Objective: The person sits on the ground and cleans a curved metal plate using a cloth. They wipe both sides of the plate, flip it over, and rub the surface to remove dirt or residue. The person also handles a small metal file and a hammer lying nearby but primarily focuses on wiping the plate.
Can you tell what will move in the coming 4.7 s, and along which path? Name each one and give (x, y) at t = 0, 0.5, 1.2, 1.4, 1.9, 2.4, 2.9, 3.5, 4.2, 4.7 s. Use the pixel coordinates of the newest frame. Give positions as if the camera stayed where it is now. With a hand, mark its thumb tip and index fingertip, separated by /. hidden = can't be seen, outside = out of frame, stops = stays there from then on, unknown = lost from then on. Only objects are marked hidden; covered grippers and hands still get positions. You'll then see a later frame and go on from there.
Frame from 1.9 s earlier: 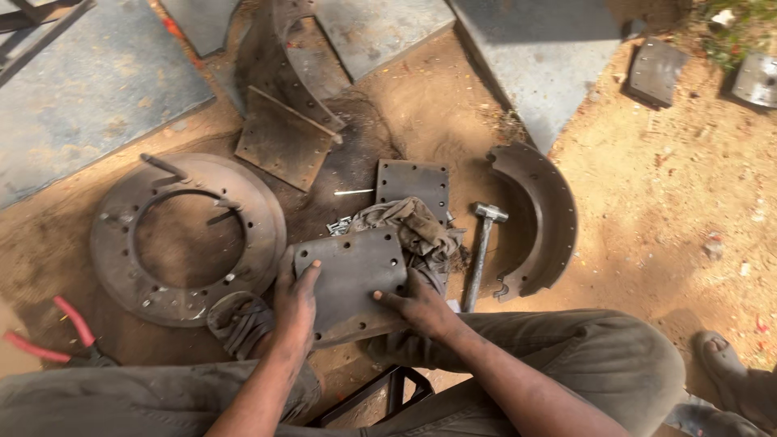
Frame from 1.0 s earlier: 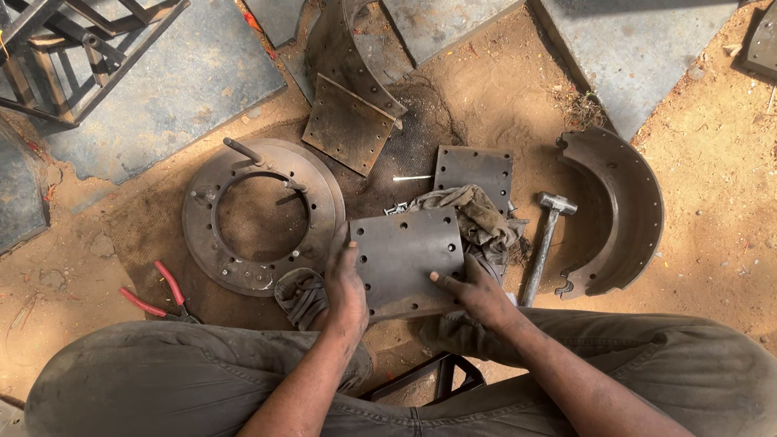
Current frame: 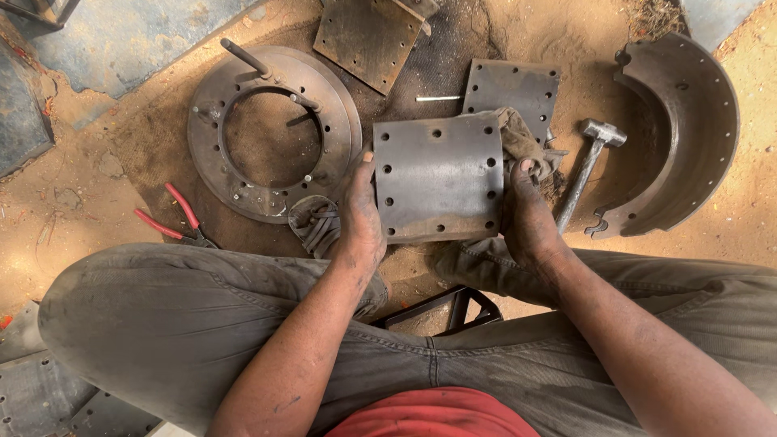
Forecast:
curved metal plate with holes: (438, 177) (440, 177) (440, 182) (441, 182) (440, 181) (437, 186) (433, 184) (403, 202) (408, 197) (398, 189)
left hand: (368, 158)/(382, 144) (368, 157)/(383, 147) (354, 153)/(378, 143) (355, 154)/(379, 143) (360, 155)/(373, 147) (361, 155)/(383, 148) (383, 161)/(366, 162) (361, 167)/(361, 167) (371, 181)/(374, 180) (403, 182)/(405, 182)
right hand: (525, 161)/(497, 158) (521, 159)/(494, 158) (516, 162)/(492, 159) (516, 164)/(494, 159) (518, 163)/(499, 163) (512, 165)/(487, 175) (472, 201)/(471, 171) (429, 333)/(396, 278) (438, 277)/(425, 244) (455, 253)/(464, 157)

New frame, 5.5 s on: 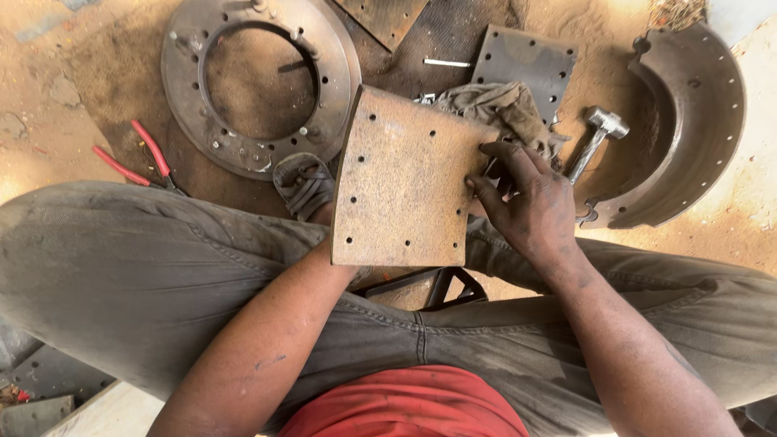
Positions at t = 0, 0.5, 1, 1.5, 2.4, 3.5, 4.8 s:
curved metal plate with holes: (409, 182) (413, 175) (402, 157) (401, 153) (427, 192) (418, 204) (400, 187)
left hand: (426, 144)/(426, 147) (426, 147)/(427, 150) (425, 148)/(429, 151) (426, 147)/(430, 150) (394, 139)/(401, 143) (401, 137)/(410, 140) (421, 136)/(434, 141)
right hand: (472, 180)/(489, 152) (471, 175)/(489, 146) (467, 200)/(472, 173) (463, 209)/(463, 182) (444, 235)/(444, 187) (430, 239)/(435, 176) (419, 278)/(410, 199)

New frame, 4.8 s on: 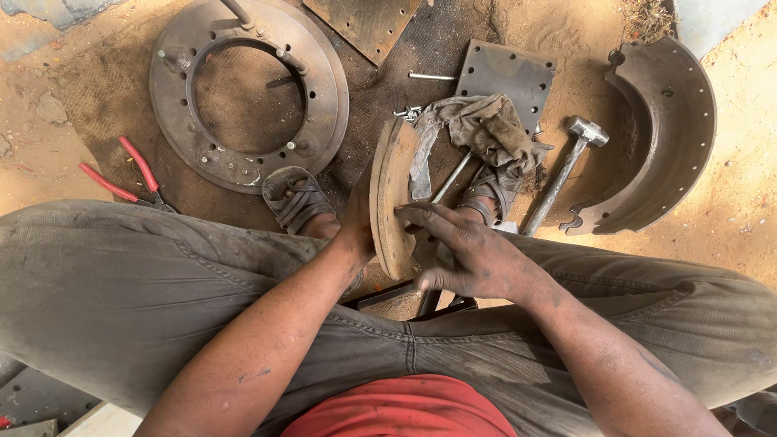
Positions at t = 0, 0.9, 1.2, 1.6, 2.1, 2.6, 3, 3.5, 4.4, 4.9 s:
curved metal plate with holes: (395, 198) (335, 191) (413, 190) (415, 190) (409, 189) (409, 189) (413, 188) (412, 193) (448, 172) (453, 178)
left hand: (414, 147)/(427, 151) (395, 149)/(409, 153) (390, 151)/(406, 155) (390, 152)/(406, 157) (401, 153)/(417, 158) (400, 154)/(418, 160) (399, 155)/(418, 160) (398, 155)/(419, 160) (405, 139)/(401, 126) (398, 130)/(413, 131)
right hand: (416, 289)/(405, 211) (386, 288)/(363, 204) (430, 287)/(423, 202) (435, 284)/(425, 203) (433, 284)/(422, 203) (434, 284)/(424, 201) (435, 283)/(427, 201) (434, 285)/(424, 205) (476, 195)/(468, 194) (500, 165)/(483, 176)

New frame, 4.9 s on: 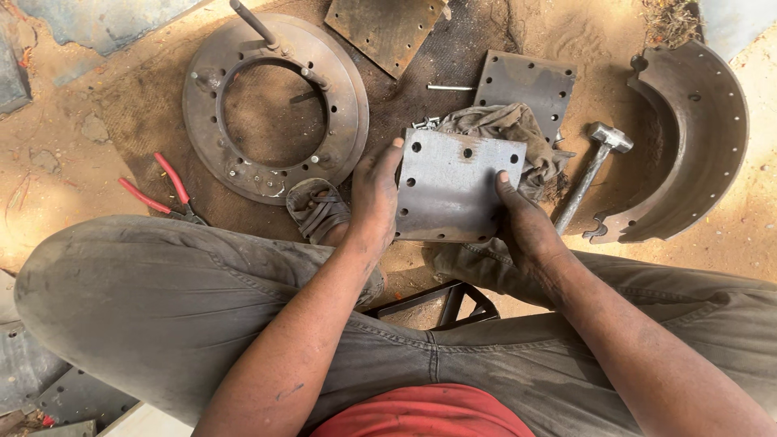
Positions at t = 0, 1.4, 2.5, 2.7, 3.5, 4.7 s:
left hand: (398, 143)/(414, 142) (401, 138)/(403, 137) (403, 142)/(406, 138) (405, 143)/(407, 139) (404, 146)/(397, 139) (403, 148)/(400, 143)
right hand: (504, 174)/(489, 185) (520, 169)/(503, 179) (513, 170)/(502, 185) (512, 171)/(502, 185) (504, 173)/(489, 193) (501, 176)/(493, 190)

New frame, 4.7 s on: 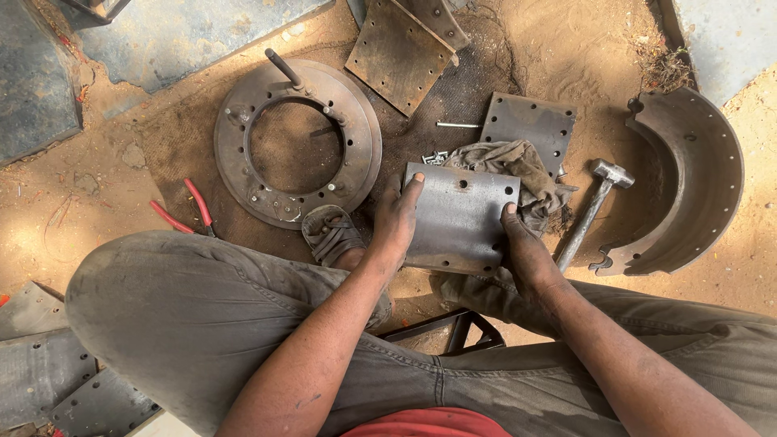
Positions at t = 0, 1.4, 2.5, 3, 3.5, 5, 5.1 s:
curved metal plate with holes: (458, 220) (459, 216) (459, 217) (463, 210) (468, 202) (461, 199) (462, 196)
left hand: (418, 178)/(414, 174) (420, 176)/(419, 175) (418, 176)/(418, 177) (378, 166)/(389, 165) (387, 165)/(406, 159) (398, 169)/(405, 159) (395, 165)/(400, 155)
right hand: (509, 207)/(502, 220) (510, 205)/(504, 219) (509, 205)/(502, 216) (541, 197)/(513, 196) (541, 194)/(520, 197) (551, 185)/(506, 188) (557, 183)/(509, 184)

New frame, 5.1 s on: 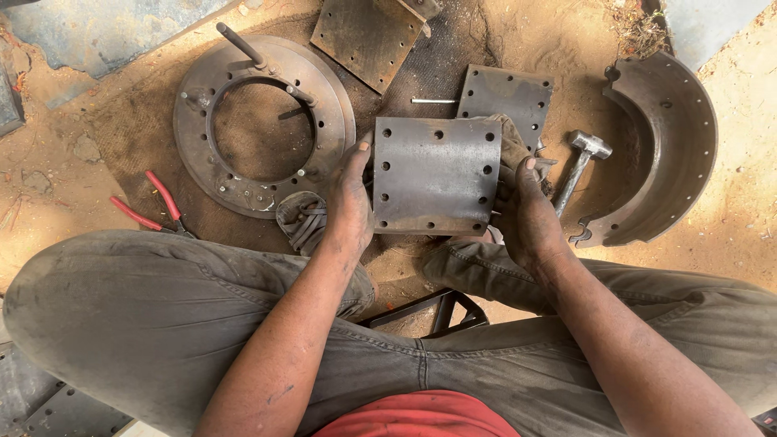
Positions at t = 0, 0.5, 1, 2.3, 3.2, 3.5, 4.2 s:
curved metal plate with holes: (436, 176) (437, 178) (437, 180) (438, 179) (438, 191) (436, 196) (431, 196)
left hand: (364, 147)/(371, 137) (369, 149)/(375, 143) (383, 155)/(382, 130) (382, 156)/(384, 132) (381, 161)/(384, 149) (382, 165)/(385, 155) (386, 167)/(385, 151)
right hand: (531, 159)/(484, 162) (522, 162)/(483, 167) (518, 163)/(490, 187) (518, 164)/(487, 188) (525, 167)/(497, 183) (499, 189)/(492, 188) (490, 197)/(487, 186)

